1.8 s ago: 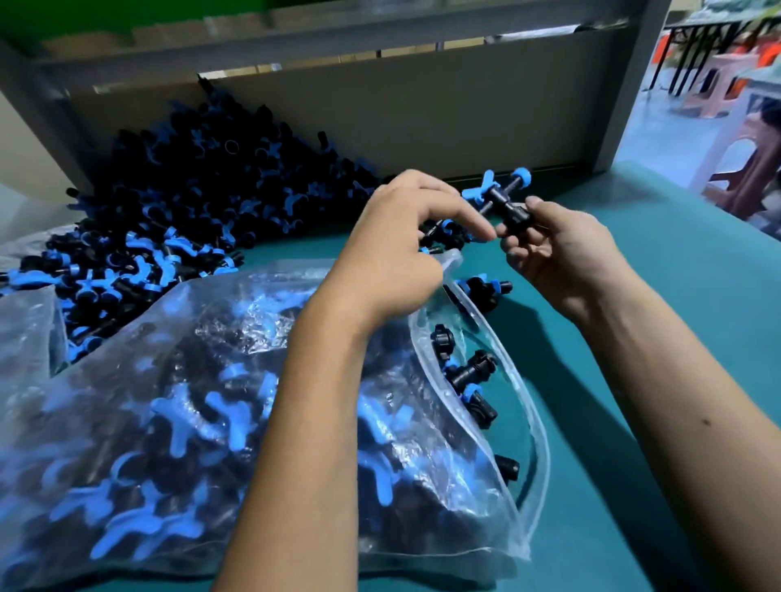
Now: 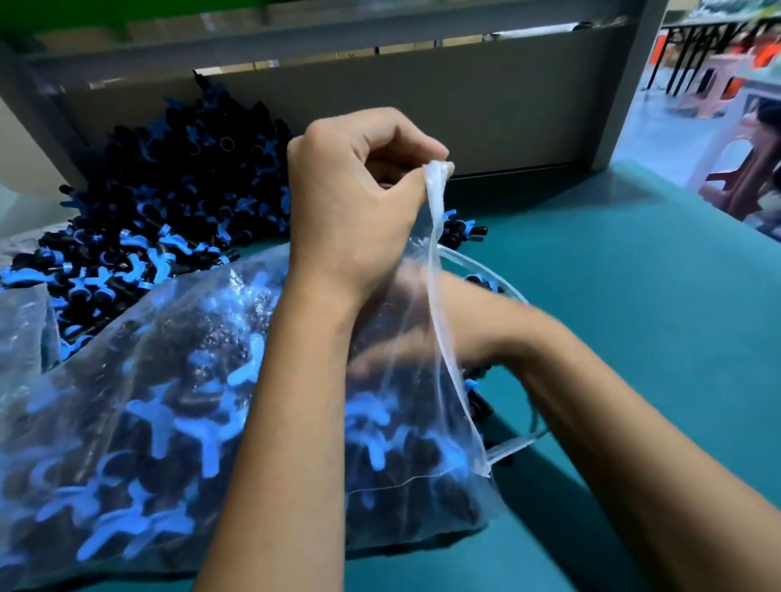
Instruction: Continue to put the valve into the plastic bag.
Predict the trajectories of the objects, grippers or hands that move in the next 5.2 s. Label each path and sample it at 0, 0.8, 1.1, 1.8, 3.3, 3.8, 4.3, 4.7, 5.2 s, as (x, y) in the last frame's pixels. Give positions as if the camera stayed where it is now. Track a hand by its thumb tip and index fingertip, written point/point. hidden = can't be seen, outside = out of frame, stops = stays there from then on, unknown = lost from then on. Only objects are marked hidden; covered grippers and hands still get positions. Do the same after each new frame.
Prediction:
black and blue valve: (483, 284) (484, 266) (463, 209) (438, 229) (504, 224) hidden hidden hidden hidden
black and blue valve: hidden hidden hidden hidden hidden hidden hidden (407, 247) (439, 272)
left hand: (439, 172)/(437, 167) (406, 262)/(433, 262) (426, 218)/(422, 236) (430, 239)/(422, 231) (413, 280)/(433, 276) (463, 190)/(457, 191) (423, 194)/(446, 185) (414, 306)/(428, 308) (404, 294)/(422, 283)
right hand: (370, 356)/(361, 340) (498, 267)/(502, 261) (486, 219)/(486, 203) (456, 241)/(450, 229) (531, 214)/(533, 224) unknown

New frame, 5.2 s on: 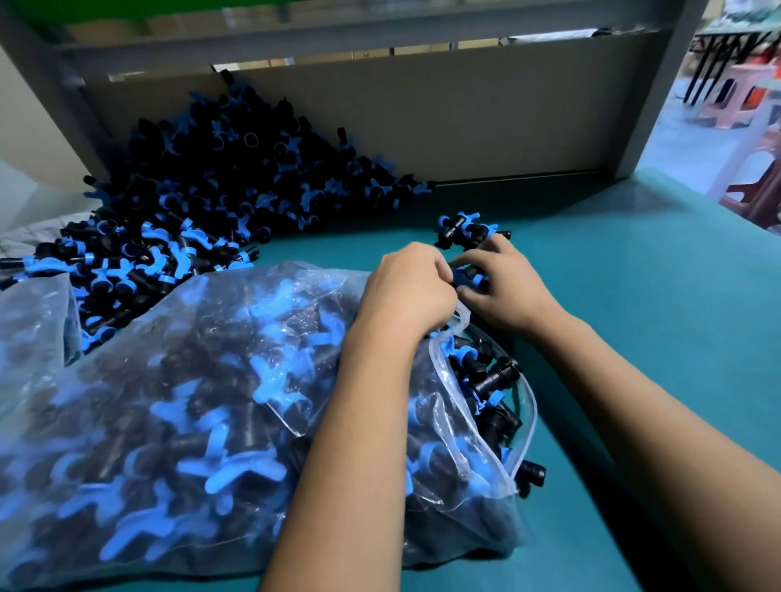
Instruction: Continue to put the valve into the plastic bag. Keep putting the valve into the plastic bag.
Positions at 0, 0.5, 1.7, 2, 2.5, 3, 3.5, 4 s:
black and blue valve: (469, 277) (484, 234) (452, 188) (484, 192) (503, 293) hidden hidden hidden
black and blue valve: (483, 234) (483, 234) (483, 234) (483, 234) (483, 234) (483, 234) (483, 234) (486, 263)
left hand: (431, 298)/(452, 287) (466, 240)/(456, 232) (445, 186)/(431, 206) (450, 191)/(461, 213) (419, 220)/(455, 222) (476, 192)/(518, 186) (429, 270)/(460, 255) (449, 239)/(445, 264)
right hand: (462, 286)/(451, 267) (495, 215)/(487, 220) (477, 229)/(498, 203) (493, 215)/(481, 216) (509, 276)/(498, 279) (427, 269)/(407, 280) (517, 254)/(504, 239) (482, 272)/(481, 268)

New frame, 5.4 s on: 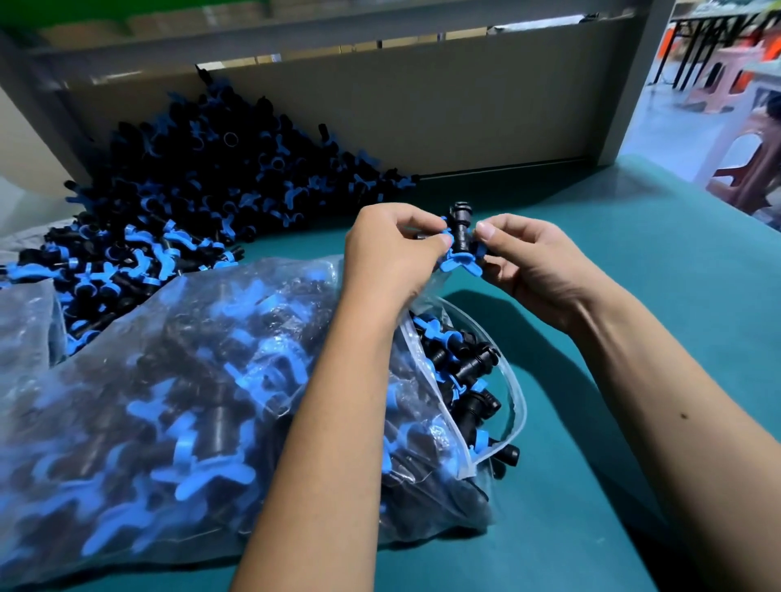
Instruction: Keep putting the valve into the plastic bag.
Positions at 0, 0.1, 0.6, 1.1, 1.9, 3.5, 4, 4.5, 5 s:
clear plastic bag of valves: (250, 409) (250, 410) (252, 409) (249, 413) (241, 408) (258, 399) (250, 387) (246, 393) (252, 393)
black and blue valve: (461, 242) (459, 241) (460, 233) (452, 220) (429, 264) hidden hidden hidden hidden
left hand: (445, 242)/(447, 233) (455, 243)/(445, 235) (449, 216)/(449, 228) (424, 195)/(421, 243) (406, 121)/(412, 154) (496, 180)/(510, 181) (482, 134)/(497, 135) (476, 181)/(487, 188) (496, 182)/(512, 187)
right hand: (477, 230)/(475, 237) (475, 234)/(473, 237) (475, 213)/(470, 226) (475, 211)/(468, 205) (433, 237)/(445, 258) (407, 328)/(395, 321) unknown

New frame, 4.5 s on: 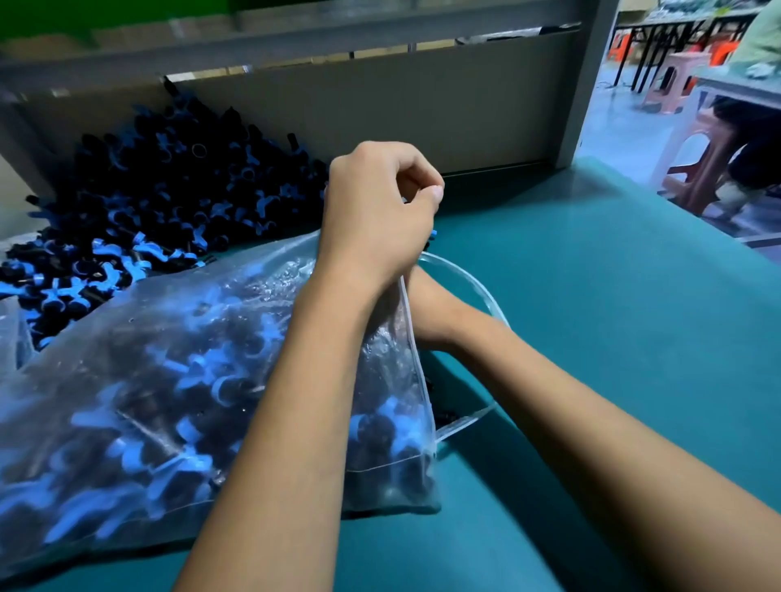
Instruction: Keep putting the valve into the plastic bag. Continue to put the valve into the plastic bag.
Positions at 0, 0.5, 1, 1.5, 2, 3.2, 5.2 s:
black and blue valve: hidden hidden hidden (429, 234) (411, 233) (407, 209) (404, 296)
left hand: (428, 190)/(439, 196) (446, 190)/(460, 195) (454, 197)/(467, 202) (421, 187)/(427, 195) (380, 238)/(383, 252) (394, 211)/(391, 239) (421, 165)/(425, 190)
right hand: (366, 305)/(360, 306) (386, 374)/(388, 370) (379, 350)/(390, 364) (394, 363)/(429, 373) (419, 244)/(423, 244) (430, 215)/(439, 210) (409, 298)/(425, 309)

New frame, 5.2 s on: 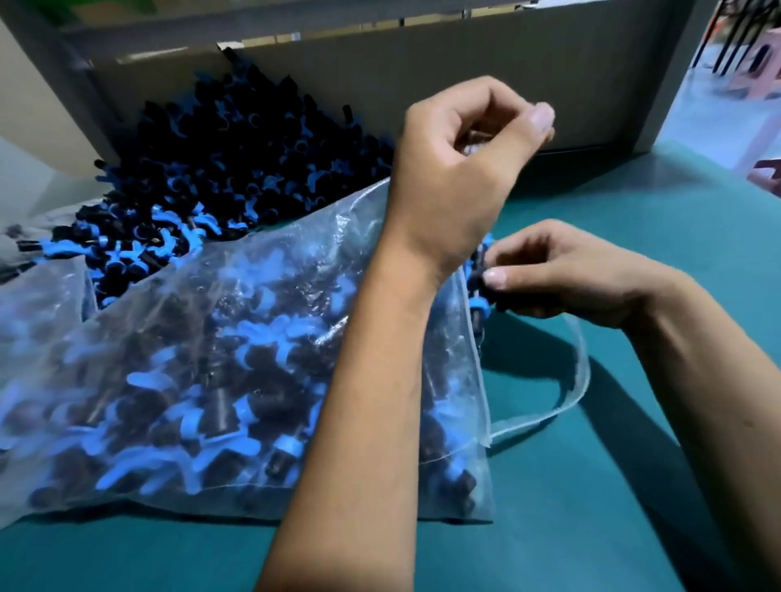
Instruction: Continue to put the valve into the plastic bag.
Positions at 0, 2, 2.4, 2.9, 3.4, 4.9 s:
clear plastic bag of valves: (269, 366) (407, 351) (407, 351) (407, 351) (407, 351) (257, 385)
black and blue valve: hidden hidden hidden (473, 229) (510, 155) (533, 217)
small bunch of black and blue valves: hidden hidden hidden (482, 198) (529, 205) (529, 205)
left hand: (513, 131)/(513, 161) (374, 185)/(366, 178) (398, 201)/(388, 194) (458, 246)/(462, 234) (486, 160)/(477, 154) (447, 265)/(428, 247)
right hand: (478, 284)/(492, 298) (379, 207)/(385, 154) (385, 205)/(390, 175) (461, 247)/(462, 224) (541, 169)/(539, 157) (542, 183)/(547, 202)

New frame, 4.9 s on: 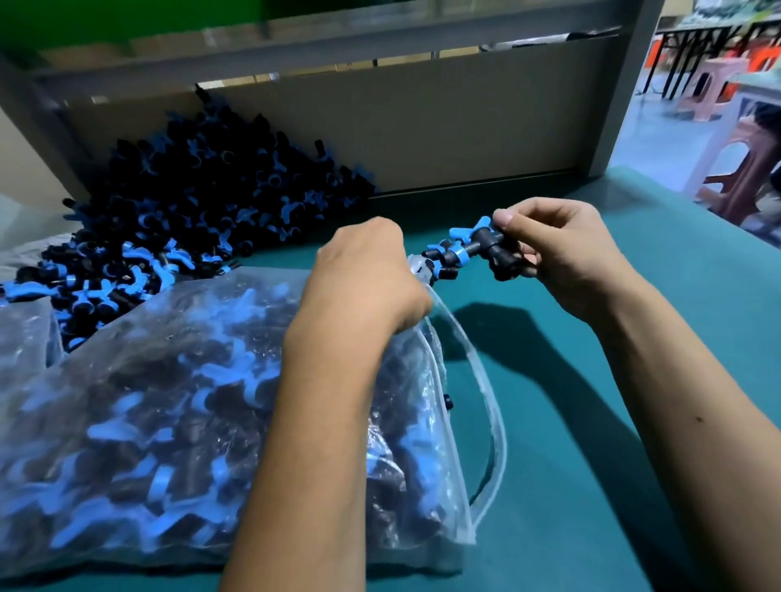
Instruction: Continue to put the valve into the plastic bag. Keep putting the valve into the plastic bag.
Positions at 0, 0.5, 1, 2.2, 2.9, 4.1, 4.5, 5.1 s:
clear plastic bag of valves: (232, 421) (237, 414) (228, 412) (239, 415) (234, 413) (226, 413) (240, 406) (235, 413)
black and blue valve: (437, 264) hidden hidden (469, 220) (448, 228) hidden hidden hidden
left hand: (411, 296)/(393, 279) (460, 194)/(441, 218) (436, 178)/(416, 212) (443, 196)/(435, 226) (431, 248)/(417, 241) (411, 198)/(420, 183) (452, 193)/(473, 166) (440, 191)/(460, 175)
right hand: (496, 216)/(501, 232) (393, 350)/(381, 346) (343, 344)/(348, 338) (498, 218)/(494, 202) (488, 225)/(481, 216) (366, 351)/(350, 330) (380, 341)/(363, 330) (352, 363)/(358, 340)

